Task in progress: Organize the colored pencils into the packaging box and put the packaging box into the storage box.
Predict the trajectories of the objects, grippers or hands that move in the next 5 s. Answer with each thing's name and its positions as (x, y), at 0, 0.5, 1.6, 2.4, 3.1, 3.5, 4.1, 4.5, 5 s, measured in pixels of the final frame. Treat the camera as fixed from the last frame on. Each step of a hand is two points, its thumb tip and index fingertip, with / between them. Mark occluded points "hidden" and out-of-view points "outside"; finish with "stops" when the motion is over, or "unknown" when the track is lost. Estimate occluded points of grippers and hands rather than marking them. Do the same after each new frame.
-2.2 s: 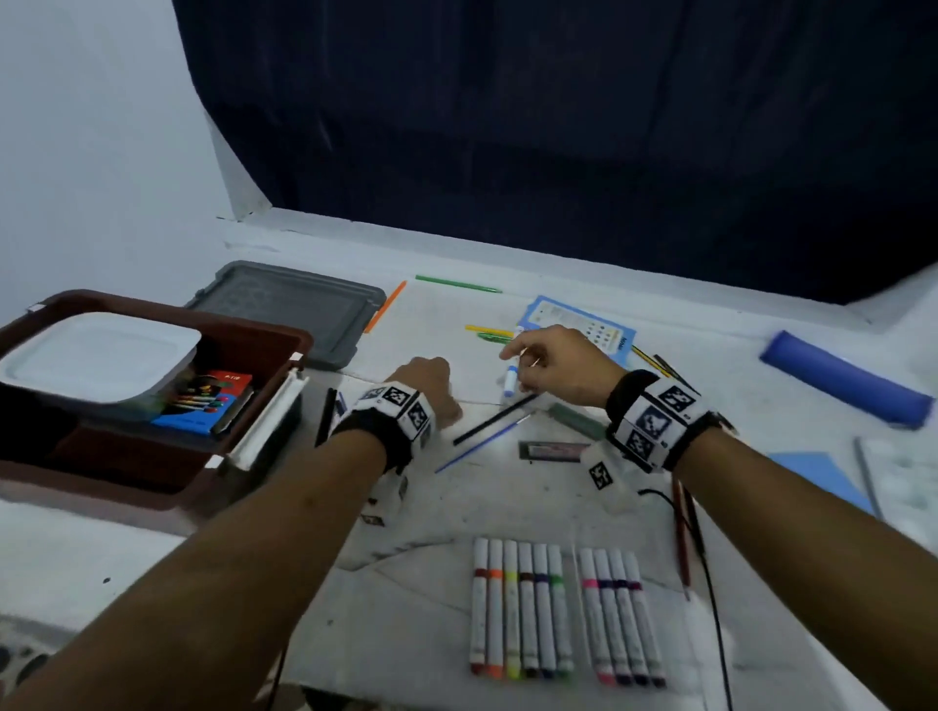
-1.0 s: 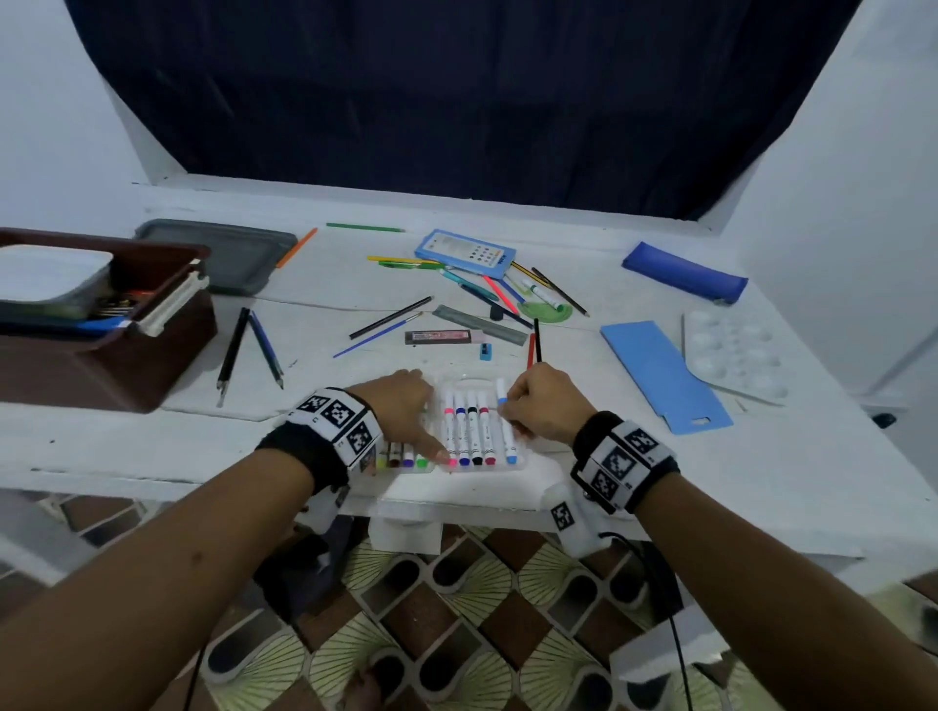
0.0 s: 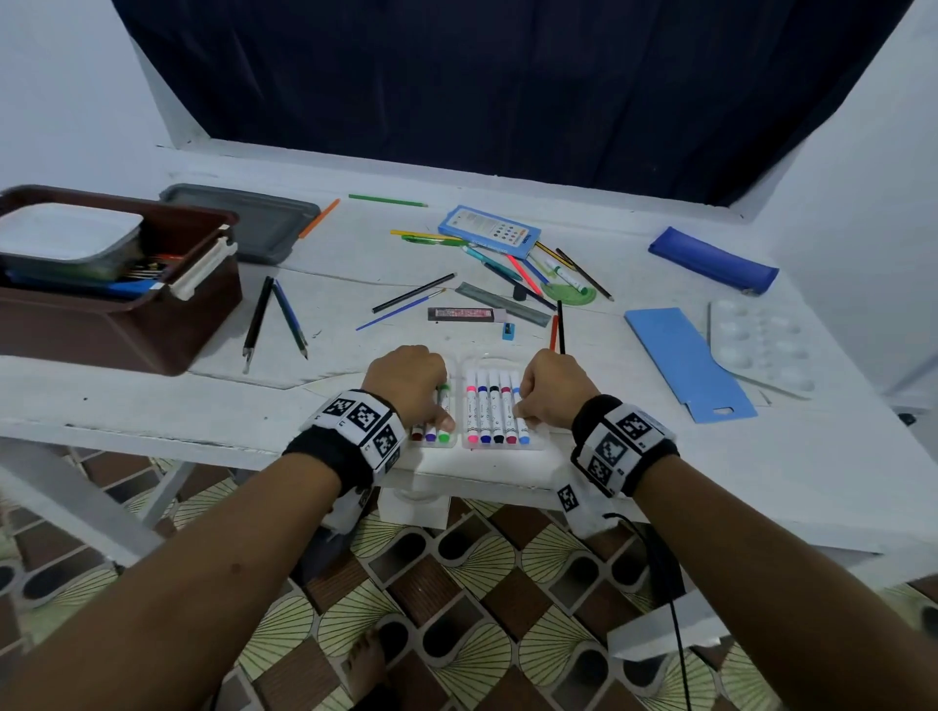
white marker with dark green cap: (554, 273) (554, 273) (554, 273) (561, 268) (543, 300) (539, 385) (533, 417) stops
red colored pencil: (553, 333) (553, 333) (552, 361) (521, 329) stops
black colored pencil: (561, 327) (561, 327) (558, 323) (525, 314) stops
dark brown colored pencil: (413, 292) (413, 292) (433, 282) (416, 283) (402, 285) stops
left hand: (456, 424)/(433, 390) (456, 422)/(437, 386) (409, 321)/(414, 306) (446, 308)/(455, 290) (482, 314)/(484, 301) (495, 396)/(496, 353) (494, 401)/(492, 357) (496, 399)/(493, 354) (438, 359)/(437, 339)
right hand: (513, 411)/(526, 406) (519, 409)/(527, 413) (547, 351)/(540, 337) (573, 286)/(583, 284) (575, 308)/(569, 309) (541, 401)/(544, 393) (531, 408)/(530, 388) (529, 415)/(531, 393) (545, 407)/(549, 399)

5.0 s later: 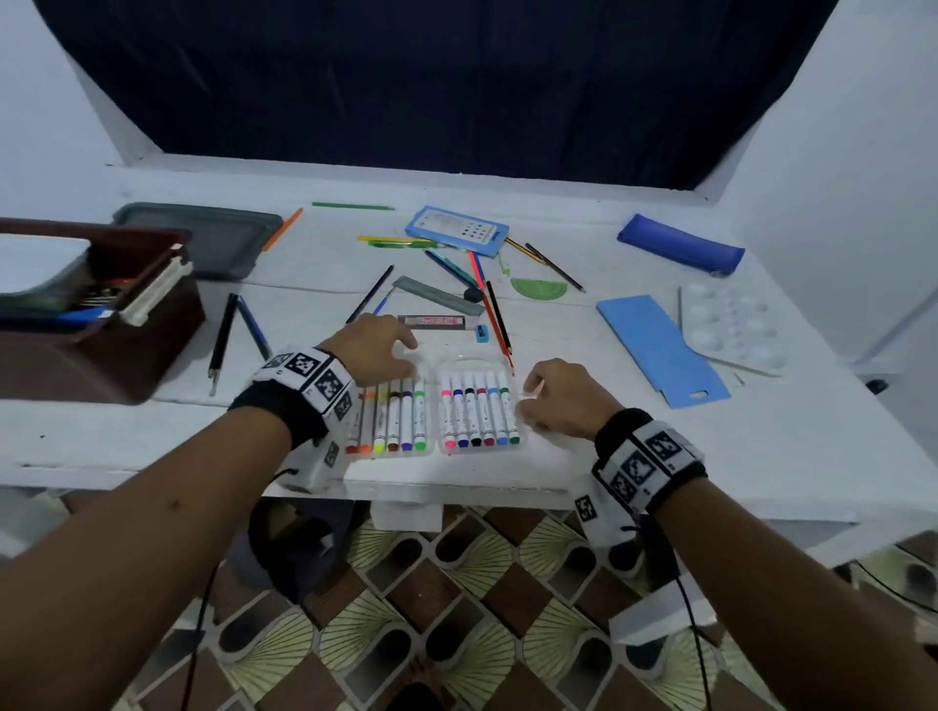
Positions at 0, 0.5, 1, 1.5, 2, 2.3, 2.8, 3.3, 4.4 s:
clear plastic marker case: (435, 409) (434, 409) (398, 396) (379, 391) (388, 359) (421, 369) (459, 403) (462, 408) (475, 407)
left hand: (410, 365)/(408, 345) (355, 400)/(342, 381) (333, 388)/(332, 398) (330, 394)/(330, 398) (349, 334)/(355, 328) (407, 379)/(424, 350) (442, 415)/(457, 374) (460, 419)/(467, 370) (485, 420)/(469, 363)
right hand: (520, 406)/(524, 397) (516, 416)/(525, 418) (431, 351)/(438, 340) (348, 441)/(373, 430) (362, 387)/(387, 402) (416, 382)/(412, 399) (508, 449)/(505, 460) (488, 462)/(484, 474) (530, 398)/(507, 368)

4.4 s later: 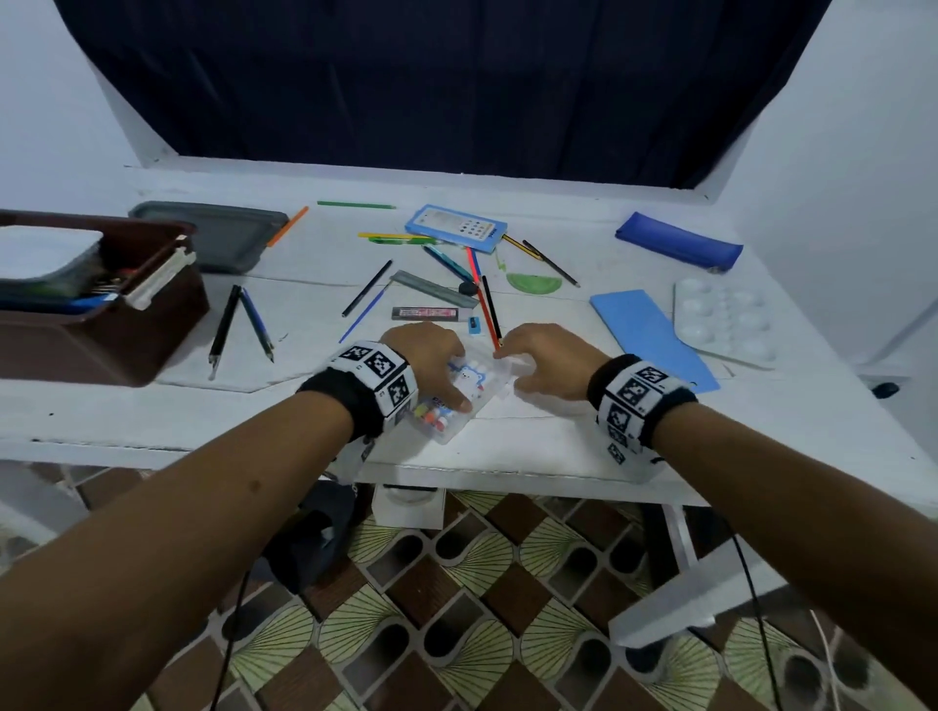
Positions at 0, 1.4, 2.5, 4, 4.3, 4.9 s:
clear plastic marker case: (463, 394) (471, 396) (209, 211) outside outside outside
left hand: (471, 406)/(459, 352) (460, 393)/(455, 355) (185, 241)/(183, 222) outside outside (165, 208)/(175, 223)
right hand: (516, 386)/(496, 357) (494, 387)/(508, 399) (255, 212)/(259, 202) outside outside (216, 255)/(217, 262)

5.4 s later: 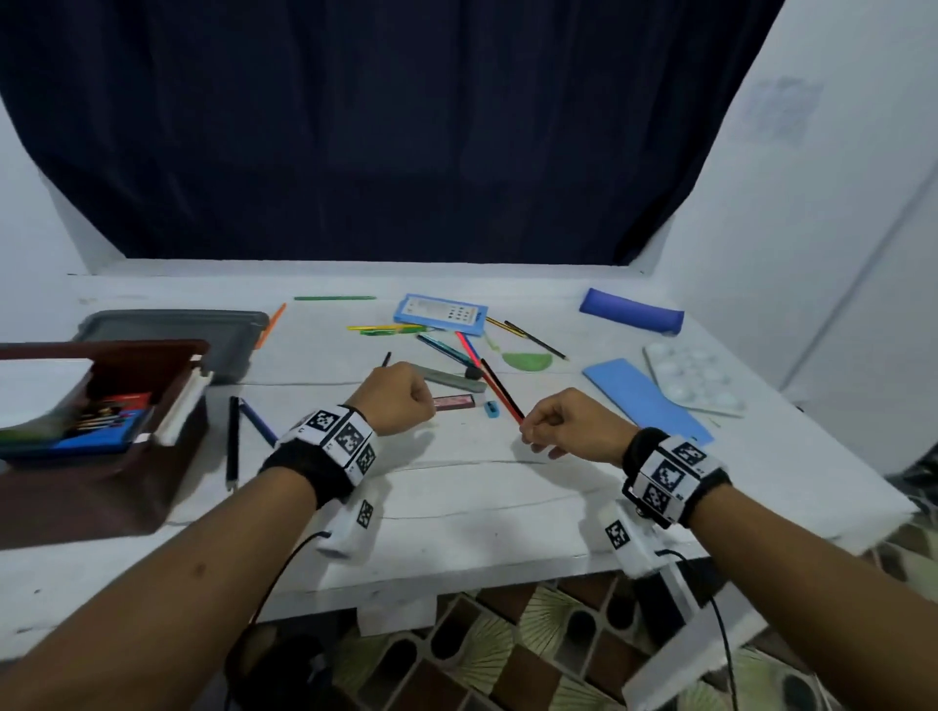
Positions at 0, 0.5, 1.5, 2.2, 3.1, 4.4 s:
blue printed colored pencil box: (441, 314) (441, 314) (442, 277) (488, 387) (490, 479) (470, 466)
blue cardboard pencil tray with hang tab: (646, 402) (646, 402) (646, 402) (646, 402) (646, 402) (628, 391)
left hand: (428, 407)/(427, 415) (442, 343)/(443, 347) (407, 335)/(408, 323) (439, 361)/(438, 368) (453, 465)/(421, 474) (504, 481)/(488, 423)
right hand: (534, 431)/(527, 437) (521, 346)/(518, 353) (476, 293)/(481, 301) (526, 383)/(514, 381) (518, 483)/(501, 451) (616, 415)/(627, 395)

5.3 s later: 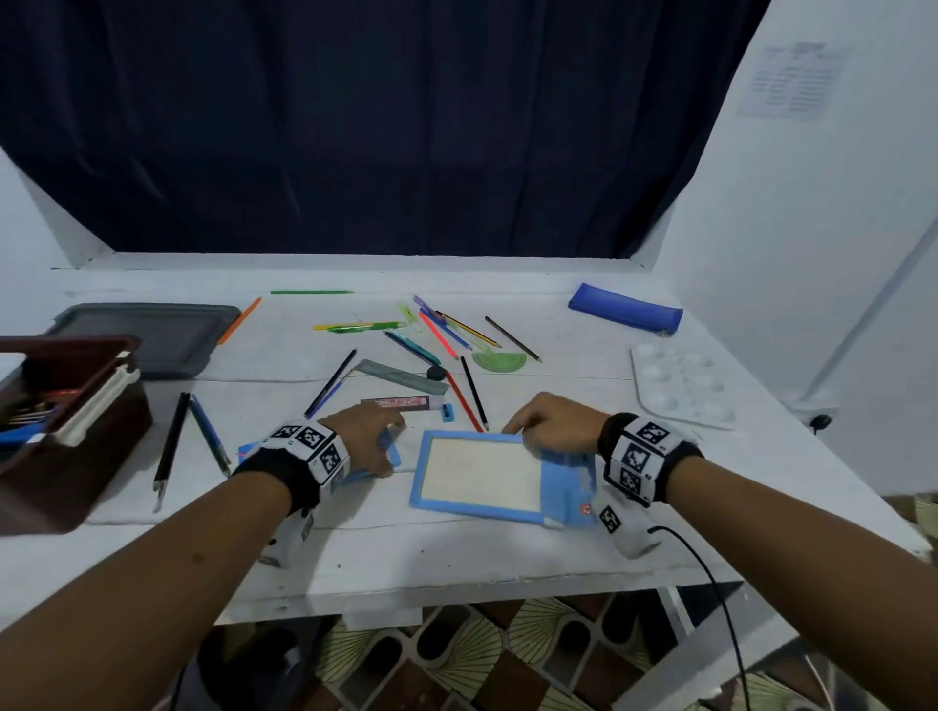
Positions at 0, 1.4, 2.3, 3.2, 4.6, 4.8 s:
blue printed colored pencil box: (322, 459) (279, 459) stops
blue cardboard pencil tray with hang tab: (503, 478) (470, 477) (468, 470) (479, 466) (474, 459) (474, 459)
red colored pencil: (463, 402) (504, 414) (443, 442) (467, 430) (453, 437) (453, 437)
black colored pencil: (473, 391) (473, 391) (473, 391) (473, 391) (501, 382) (501, 383)
dark brown colored pencil: (330, 383) (330, 383) (330, 383) (330, 383) (346, 361) (347, 362)
left hand: (392, 471)/(399, 420) (420, 453)/(429, 437) (374, 453)/(392, 461) (420, 456)/(431, 447) (340, 408)/(337, 401) (340, 392)/(337, 393)
right hand: (533, 432)/(504, 436) (554, 424)/(540, 424) (508, 430)/(481, 434) (514, 429)/(513, 417) (504, 390)/(510, 383) (507, 390)/(509, 388)

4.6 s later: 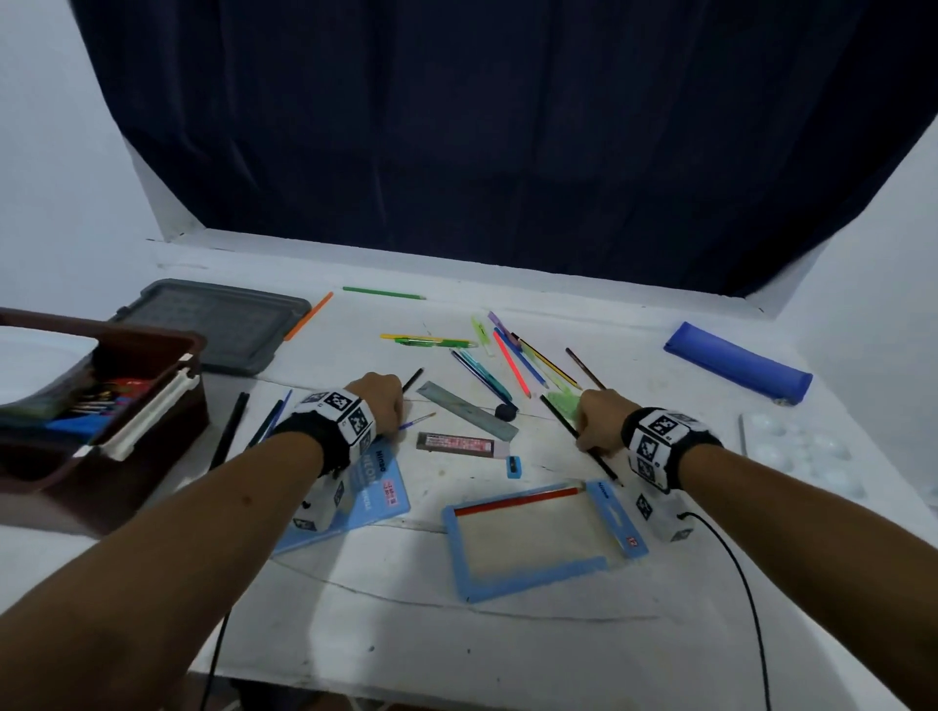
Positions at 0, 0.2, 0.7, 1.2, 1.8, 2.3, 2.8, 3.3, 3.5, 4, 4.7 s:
blue cardboard pencil tray with hang tab: (541, 535) (541, 535) (541, 535) (541, 535) (541, 535) (541, 535) (541, 535) (541, 545) (521, 545) (501, 539) (557, 531)
black colored pencil: (580, 438) (578, 438) (582, 428) (651, 488) (639, 567) (665, 542) (662, 539) (584, 518) (547, 552) (463, 577) (568, 564)
dark brown colored pencil: (409, 383) (410, 382) (424, 370) (535, 456) (509, 502) (507, 493) (502, 480) (475, 503) stops
left hand: (396, 438)/(394, 428) (398, 419)/(395, 417) (396, 387)/(399, 388) (522, 478)/(531, 480) (498, 521)/(504, 513) (496, 523)/(496, 512) (490, 502)/(484, 485) (455, 524)/(439, 493) (427, 540)/(430, 510) (427, 550)/(418, 536) (541, 618)/(561, 603)
right hand: (581, 446)/(590, 439) (585, 447)/(587, 444) (590, 428)/(583, 431) (624, 486)/(625, 484) (597, 546)/(606, 551) (633, 516)/(634, 526) (635, 518)/(634, 524) (600, 507)/(587, 504) (579, 508)/(558, 505) (525, 528)/(505, 546) (568, 541)/(566, 523)

